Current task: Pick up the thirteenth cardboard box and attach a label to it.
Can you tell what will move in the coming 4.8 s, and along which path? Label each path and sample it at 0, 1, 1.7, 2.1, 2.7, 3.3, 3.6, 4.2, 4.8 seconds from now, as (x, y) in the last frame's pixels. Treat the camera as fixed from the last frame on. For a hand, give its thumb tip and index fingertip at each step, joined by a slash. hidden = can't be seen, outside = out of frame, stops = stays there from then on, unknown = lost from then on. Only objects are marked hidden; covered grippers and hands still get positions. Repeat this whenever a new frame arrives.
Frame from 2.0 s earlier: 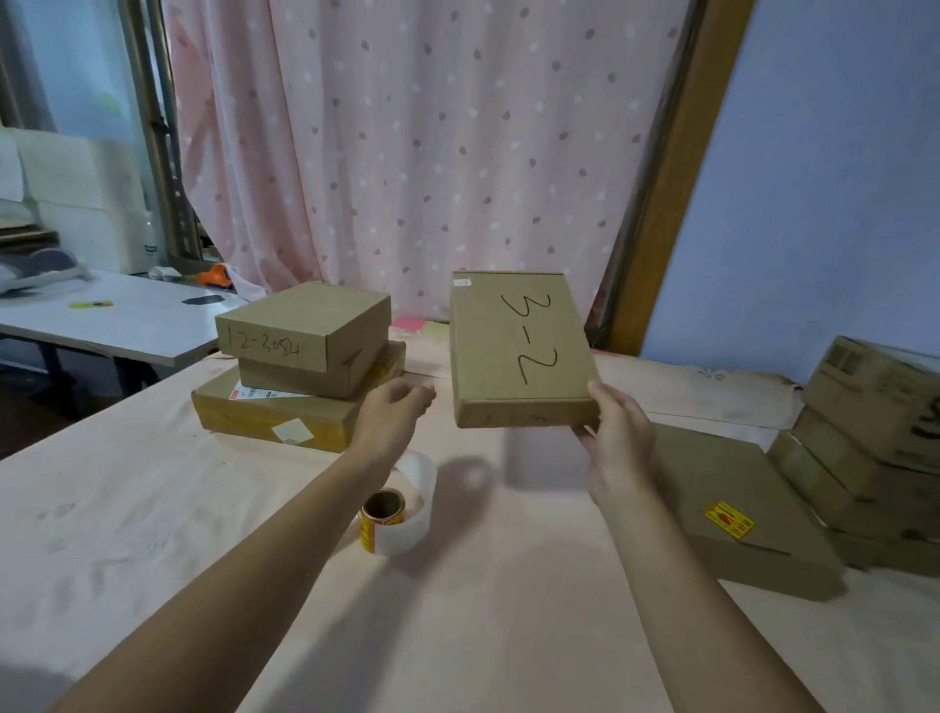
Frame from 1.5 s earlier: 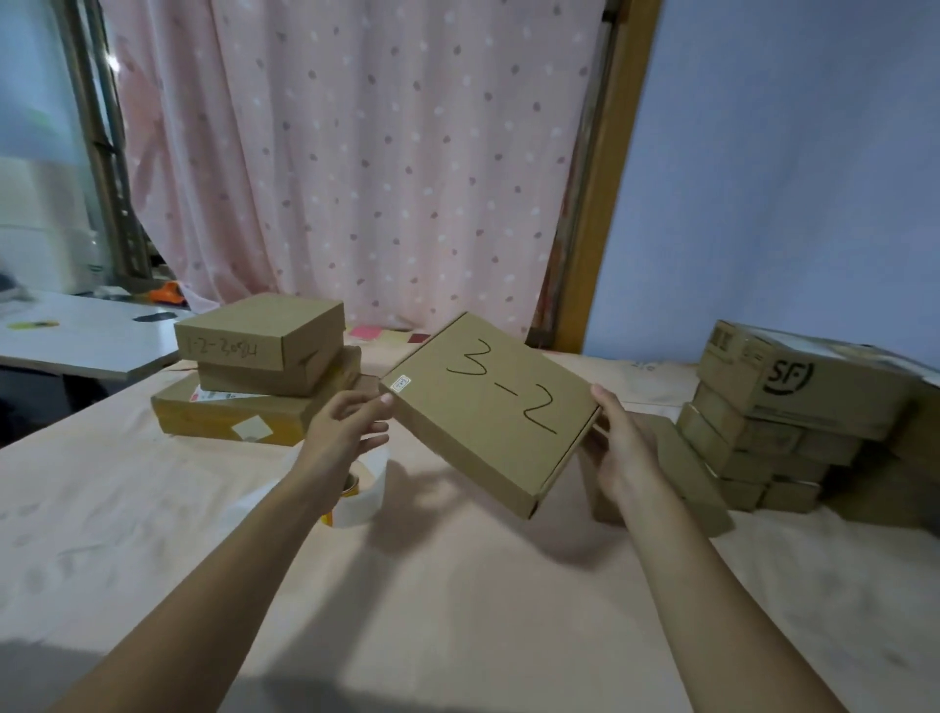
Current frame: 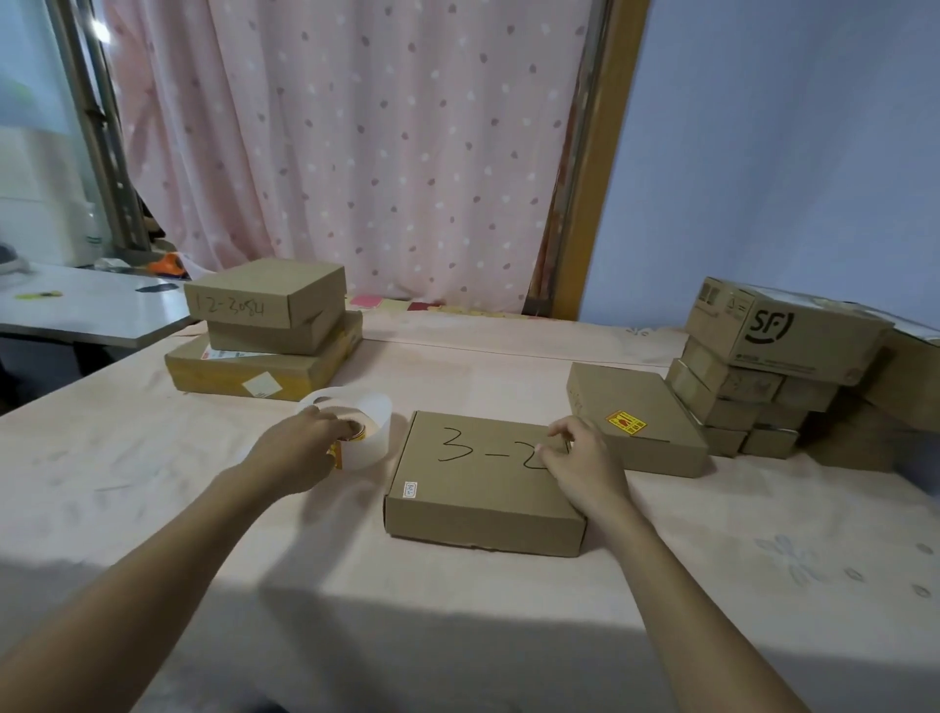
roll of yellow labels with white backing strip: (350, 440) (386, 411) (352, 387) (340, 402) (327, 452) stops
yellow and red fragile label: hidden hidden hidden (401, 405) (432, 432) (512, 458) (546, 476) (540, 481) (642, 387)
left hand: (326, 451)/(355, 426) (369, 437)/(385, 410) (367, 408)/(363, 393) (330, 424)/(333, 411) (326, 462)/(328, 445) (490, 463)/(493, 458) (546, 490)/(543, 483) (542, 490)/(537, 487) (403, 448)/(405, 455)
right hand: (543, 445)/(548, 437) (384, 425)/(403, 384) (373, 397)/(380, 386) (416, 398)/(415, 401) (448, 418)/(446, 414) (524, 446)/(525, 439) (557, 462)/(555, 456) (559, 464)/(561, 465) (558, 463)/(564, 468)

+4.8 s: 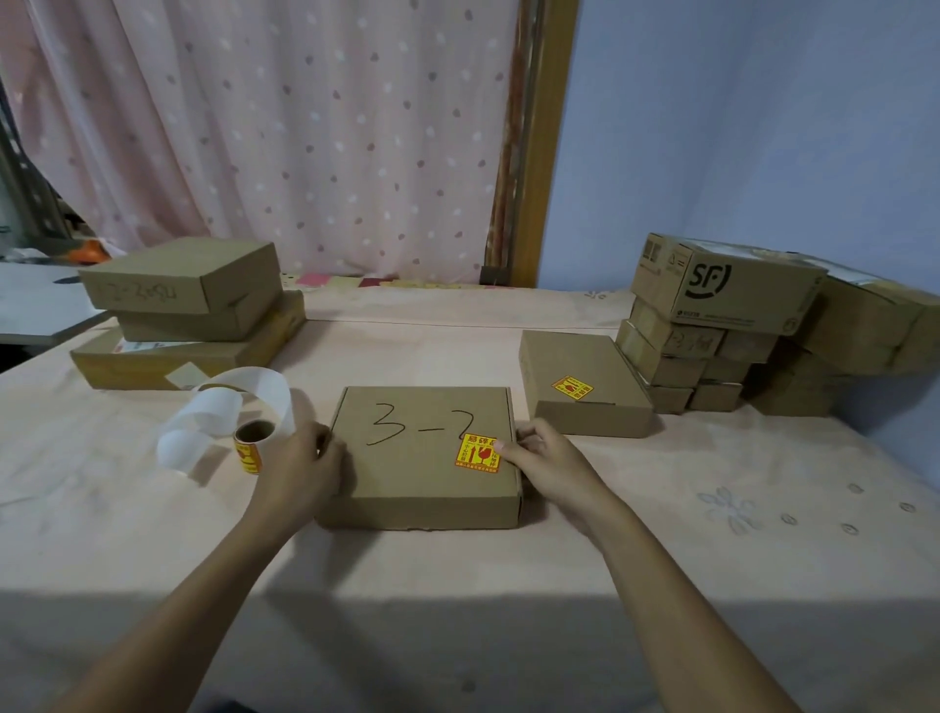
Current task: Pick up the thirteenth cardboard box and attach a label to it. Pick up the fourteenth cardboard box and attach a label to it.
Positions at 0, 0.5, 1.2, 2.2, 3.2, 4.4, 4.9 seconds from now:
cardboard box marked 3-2: (421, 456) (463, 381) (592, 364) (590, 352) (600, 351) stops
cardboard box marked 1-2-2054: (182, 273) (182, 273) (182, 273) (182, 273) (182, 273) (185, 266) (240, 209)
left hand: (334, 433)/(337, 440) (342, 368)/(330, 362) (562, 385)/(546, 360) (553, 394)/(542, 380) (226, 317)/(226, 318) (123, 267)/(103, 269) (161, 253)/(151, 262)
right hand: (495, 436)/(504, 440) (538, 400)/(547, 393) (608, 387)/(606, 415) (620, 361)/(596, 407) (301, 332)/(297, 337) (190, 279)/(211, 278) (296, 268)/(306, 273)

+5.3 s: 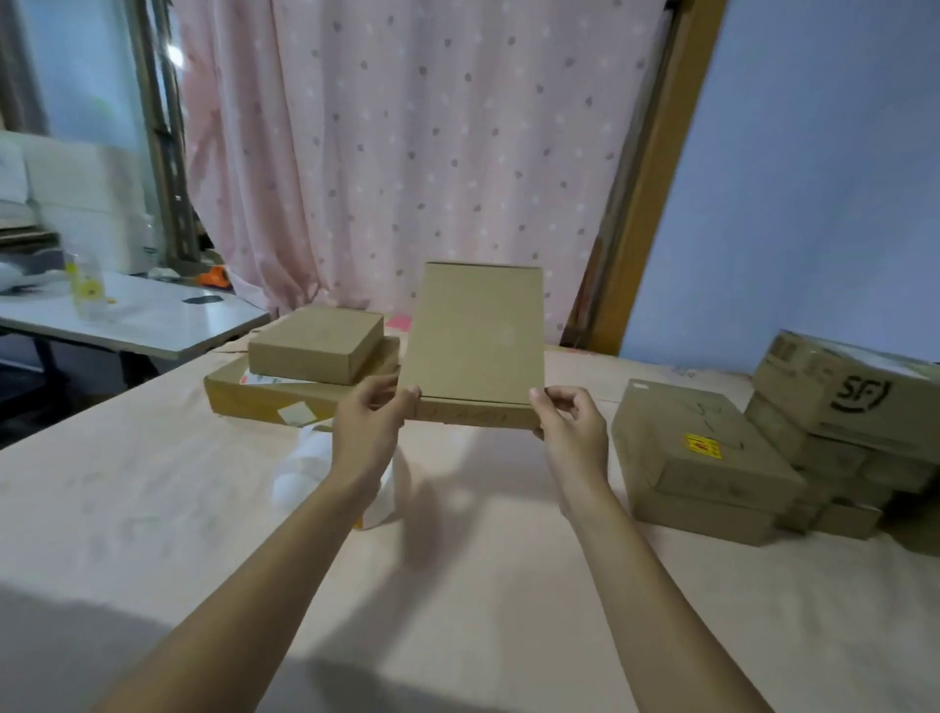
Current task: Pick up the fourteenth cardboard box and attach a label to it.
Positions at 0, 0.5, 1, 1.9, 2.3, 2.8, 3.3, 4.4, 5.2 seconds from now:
cardboard box marked 1-2-2054: (474, 343) (523, 470) (528, 497) stops
roll of yellow labels with white backing strip: (373, 509) (373, 509) (362, 492) (407, 501) (405, 476) (396, 478) (380, 488) (382, 516) (382, 516)
yellow and red fragile label: hidden hidden hidden hidden hidden hidden (441, 492) (547, 495) (559, 505)
left hand: (413, 385)/(411, 380) (465, 495)/(458, 492) (422, 513)/(420, 498) (399, 491)/(397, 500) (385, 504)/(390, 486) (388, 500)/(391, 485) (370, 516)/(372, 503) (508, 501)/(518, 496) (530, 521)/(530, 511)
right hand: (531, 386)/(536, 396) (583, 505)/(589, 521) (587, 521)/(598, 519) (392, 523)/(399, 486) (412, 488)/(417, 457) (407, 492)/(415, 477) (461, 489)/(457, 493) (566, 499)/(566, 486) (578, 514)/(571, 491)

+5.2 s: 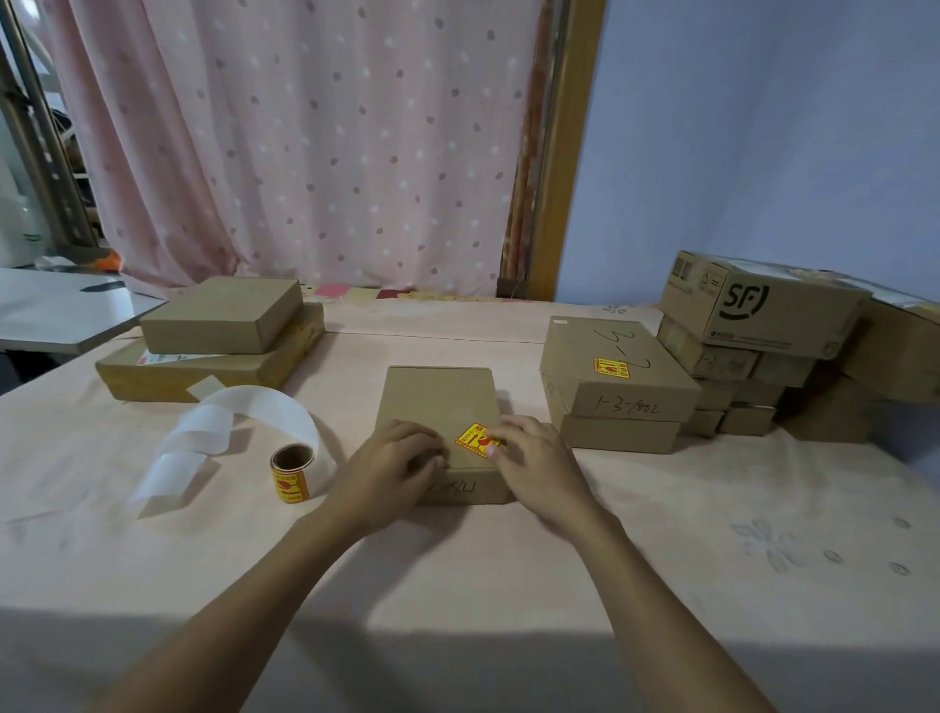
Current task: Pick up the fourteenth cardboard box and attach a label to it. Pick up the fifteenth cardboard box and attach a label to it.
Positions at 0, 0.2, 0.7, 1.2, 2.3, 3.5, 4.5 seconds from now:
cardboard box marked 1-2-2054: (442, 431) (441, 433) (439, 408) (558, 314) (613, 345) (632, 338) (632, 338)
yellow and red fragile label: (479, 440) (479, 438) (675, 334) stops
left hand: (441, 455)/(444, 448) (401, 435)/(402, 424) (381, 422)/(375, 409) (529, 345)/(504, 313) (602, 352)/(572, 337) (338, 337)/(337, 335) (150, 323)/(135, 322)
right hand: (492, 444)/(487, 425) (493, 446)/(490, 427) (489, 446)/(499, 435) (625, 355)/(640, 343) (682, 372)/(710, 353) (416, 342)/(426, 317) (225, 345)/(245, 331)

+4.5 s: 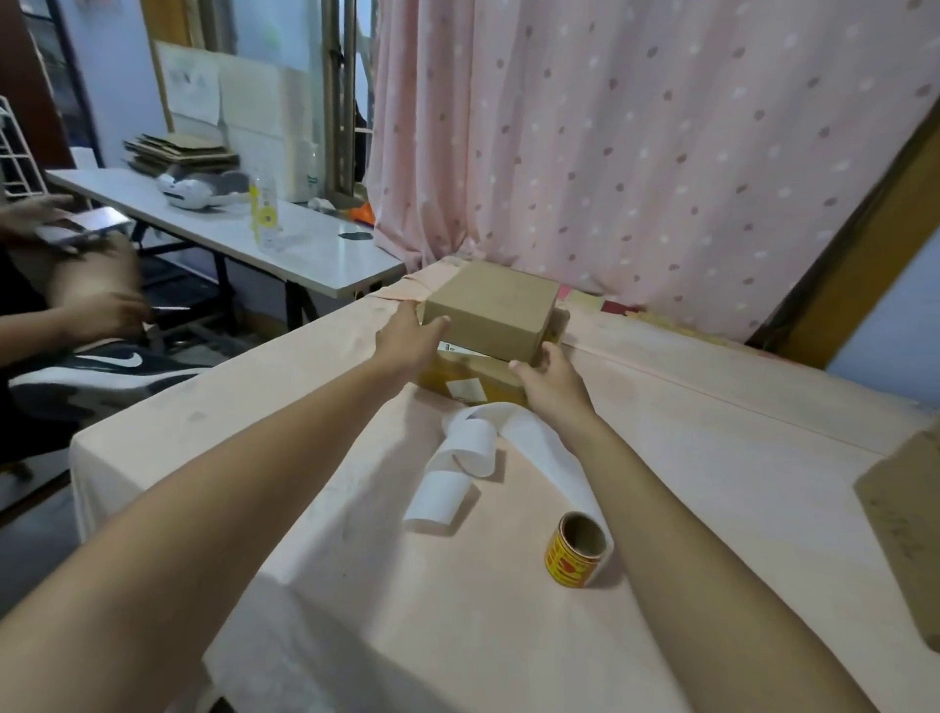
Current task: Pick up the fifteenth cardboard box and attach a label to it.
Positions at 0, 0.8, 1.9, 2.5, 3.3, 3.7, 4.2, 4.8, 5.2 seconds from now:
plain cardboard box: (491, 312) (506, 315) (713, 299) (909, 614) outside outside stops
roll of yellow labels with white backing strip: (576, 548) (576, 548) (576, 548) (576, 548) (576, 548) (576, 554) (655, 552) (696, 569) (673, 545)
left hand: (447, 315)/(425, 306) (485, 303)/(444, 291) (649, 365)/(571, 324) (717, 629)/(732, 544) (686, 659)/(708, 589) (547, 561)/(588, 536) (649, 554)/(630, 542) (701, 622)/(694, 578) (647, 561)/(657, 548)
right hand: (513, 360)/(526, 344) (538, 362)/(549, 331) (757, 409)/(755, 414) outside/(920, 613) outside (903, 708)/(893, 710) (732, 652)/(728, 591) (673, 585)/(674, 515) (667, 578)/(685, 522)

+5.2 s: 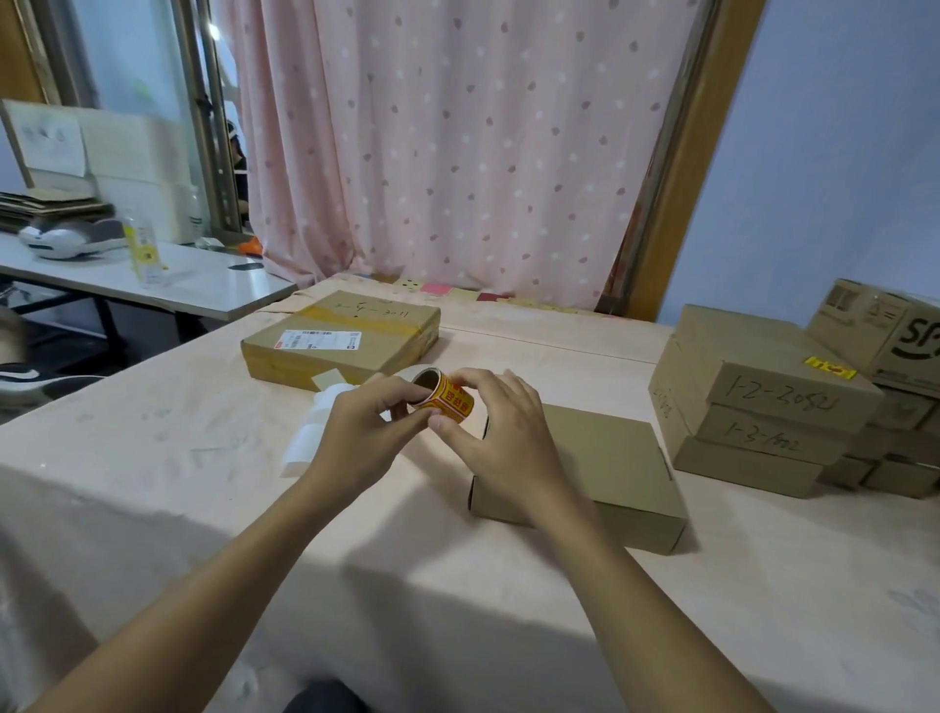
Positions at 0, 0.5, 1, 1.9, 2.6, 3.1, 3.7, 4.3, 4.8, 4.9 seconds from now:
plain cardboard box: (583, 476) (583, 476) (583, 476) (583, 476) (583, 476) (583, 476) (584, 475) (604, 405) (835, 314) (850, 321)
roll of yellow labels with white backing strip: (442, 395) (434, 407) (421, 401) (405, 445) stops
yellow and red fragile label: hidden hidden (444, 407) (529, 430) (640, 470) (650, 478) (834, 316) stops
left hand: (433, 414)/(435, 401) (427, 422)/(426, 408) (422, 418)/(415, 411) (411, 448)/(414, 440) (604, 490)/(619, 490) (620, 508)/(615, 486) (498, 456)/(478, 483) (482, 384)/(495, 393) (762, 325)/(735, 296) (828, 350)/(787, 308)
right hand: (436, 413)/(453, 383) (433, 420)/(447, 399) (450, 412)/(455, 403) (549, 423)/(545, 422) (639, 461)/(640, 457) (652, 470)/(645, 470) (656, 477)/(652, 481) (674, 438)/(673, 411) (827, 343)/(821, 353) (819, 345)/(809, 356)

